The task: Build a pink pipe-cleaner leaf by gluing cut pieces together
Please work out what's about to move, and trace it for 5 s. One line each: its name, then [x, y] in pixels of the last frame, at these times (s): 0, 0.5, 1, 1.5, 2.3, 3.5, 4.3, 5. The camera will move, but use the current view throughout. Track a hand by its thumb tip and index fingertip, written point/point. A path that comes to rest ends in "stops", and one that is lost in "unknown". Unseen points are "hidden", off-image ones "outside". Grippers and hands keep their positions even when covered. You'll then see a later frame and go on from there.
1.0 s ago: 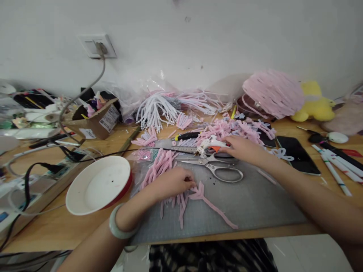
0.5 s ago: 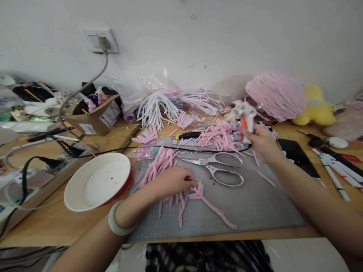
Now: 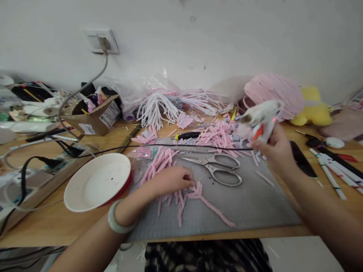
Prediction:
white hot glue gun: [235, 146] [226, 180] [221, 180] [223, 181] [223, 147] [227, 149] stops
short pink pipe-cleaner piece: hidden hidden hidden hidden [181, 181] [210, 186] [211, 185] [202, 191]
left hand: [193, 183]/[190, 187] [192, 183]/[189, 185] [193, 184]/[190, 185] [193, 184]/[190, 185] [179, 185]/[178, 186] [210, 176]/[204, 181] [215, 189]/[209, 188] [197, 198]/[198, 200]

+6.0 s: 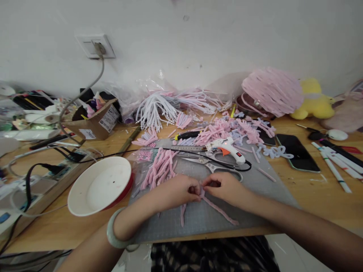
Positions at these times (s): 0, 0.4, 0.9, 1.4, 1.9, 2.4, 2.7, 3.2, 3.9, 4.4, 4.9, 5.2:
white hot glue gun: [226, 147] [226, 147] [226, 147] [226, 147] [226, 147] [226, 147] [226, 147] [226, 147] [224, 143] [249, 130] [245, 142] [243, 134]
short pink pipe-cleaner piece: hidden hidden hidden hidden hidden hidden hidden hidden [190, 182] [192, 190] [199, 175] [201, 178]
left hand: [198, 199]/[200, 201] [199, 201]/[200, 202] [199, 202]/[199, 202] [198, 202]/[199, 203] [198, 202]/[199, 204] [195, 196]/[200, 193] [196, 186]/[202, 190] [187, 177]/[192, 180] [186, 182]/[188, 186] [186, 185]/[193, 195] [199, 191]/[196, 185] [199, 195]/[198, 188]
right hand: [206, 189]/[201, 189] [207, 189]/[200, 189] [208, 189]/[202, 189] [210, 188]/[202, 189] [209, 189]/[204, 190] [211, 184]/[207, 184] [210, 195]/[207, 197] [214, 188]/[210, 188] [233, 147]/[231, 143] [242, 146]/[247, 145] [238, 157]/[239, 143] [234, 147]/[242, 149]

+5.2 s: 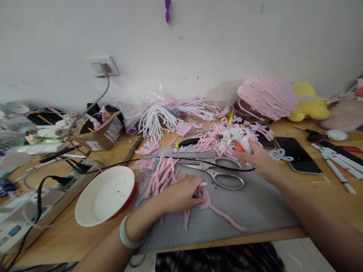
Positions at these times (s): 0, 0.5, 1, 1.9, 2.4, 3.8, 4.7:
white hot glue gun: [239, 139] [233, 159] [227, 175] [225, 178] [223, 181] [222, 154] [226, 154]
short pink pipe-cleaner piece: [202, 184] [201, 184] [201, 186] [201, 185] [201, 185] [204, 178] [211, 193]
left hand: [201, 201]/[199, 194] [201, 197]/[198, 194] [201, 196]/[199, 194] [201, 196]/[200, 193] [201, 195]/[200, 193] [199, 181]/[202, 189] [210, 193]/[205, 189]
right hand: [232, 152]/[240, 154] [233, 169]/[242, 162] [233, 179]/[231, 173] [235, 179]/[230, 174] [233, 181]/[230, 177] [224, 160]/[226, 154] [216, 194]/[214, 197]

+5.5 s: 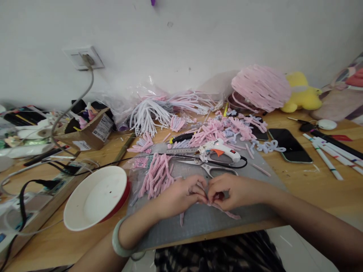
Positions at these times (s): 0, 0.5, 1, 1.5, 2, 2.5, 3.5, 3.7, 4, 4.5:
white hot glue gun: [220, 148] [220, 148] [220, 148] [220, 148] [220, 148] [220, 148] [220, 148] [220, 148] [219, 147] [232, 143]
short pink pipe-cleaner piece: [208, 201] [204, 194] [205, 197] [204, 196] [206, 197] [205, 196] [205, 196] [205, 196] hidden hidden
left hand: [205, 199]/[208, 193] [201, 201]/[200, 201] [203, 207]/[201, 207] [203, 209]/[200, 205] [205, 213]/[200, 206] [206, 206]/[200, 202] [202, 200]/[197, 194] [195, 184]/[193, 184] [196, 193]/[197, 192] [195, 189]/[196, 193]
right hand: [218, 205]/[210, 210] [210, 187]/[202, 193] [210, 189]/[203, 193] [208, 189]/[202, 193] [210, 190]/[206, 195] [209, 189]/[206, 195] [216, 167]/[211, 167] [221, 156]/[220, 147] [225, 151]/[222, 142] [232, 161]/[234, 151]

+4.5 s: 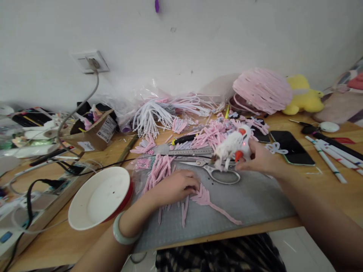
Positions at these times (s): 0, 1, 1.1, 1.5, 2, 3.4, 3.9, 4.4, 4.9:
white hot glue gun: [234, 145] [222, 179] [223, 178] [226, 144] [219, 150] [225, 150] stops
short pink pipe-cleaner piece: hidden hidden hidden hidden [184, 195] [210, 207] [212, 197] [212, 200] [214, 199]
left hand: [197, 190]/[198, 194] [197, 191]/[198, 194] [197, 191]/[198, 194] [185, 178]/[189, 176] [186, 201]/[188, 204] [208, 200]/[209, 209] [206, 203]/[207, 205] [208, 212]/[208, 213] [210, 211]/[210, 208]
right hand: [234, 163]/[235, 153] [232, 178]/[227, 177] [233, 178]/[228, 177] [227, 158]/[231, 155] [223, 154]/[226, 150] [217, 211]/[213, 215] [216, 186]/[211, 193] [217, 191]/[211, 200] [218, 189]/[214, 198]

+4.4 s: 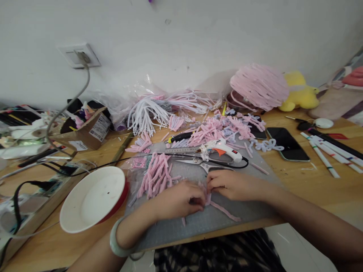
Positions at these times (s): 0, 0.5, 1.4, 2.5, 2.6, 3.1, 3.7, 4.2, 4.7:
white hot glue gun: [222, 148] [222, 148] [222, 148] [222, 148] [222, 148] [222, 148] [218, 141] [238, 127] [225, 160]
pink pipe-cleaner leaf with stem: [210, 202] [210, 202] [210, 202] [210, 201] [210, 201] [209, 194] [206, 188] [205, 188] [200, 198]
left hand: [204, 210]/[204, 211] [206, 209]/[207, 206] [206, 209]/[204, 212] [205, 206]/[207, 204] [208, 207]/[207, 203] [205, 195]/[205, 196] [194, 185]/[195, 182] [196, 193]/[199, 166] [185, 192]/[201, 171]
right hand: [214, 189]/[208, 198] [215, 186]/[211, 196] [213, 190]/[211, 193] [212, 204]/[215, 198] [211, 204]/[215, 198] [216, 158]/[219, 157] [224, 144]/[224, 142] [241, 130]/[238, 138] [227, 169]/[228, 162]

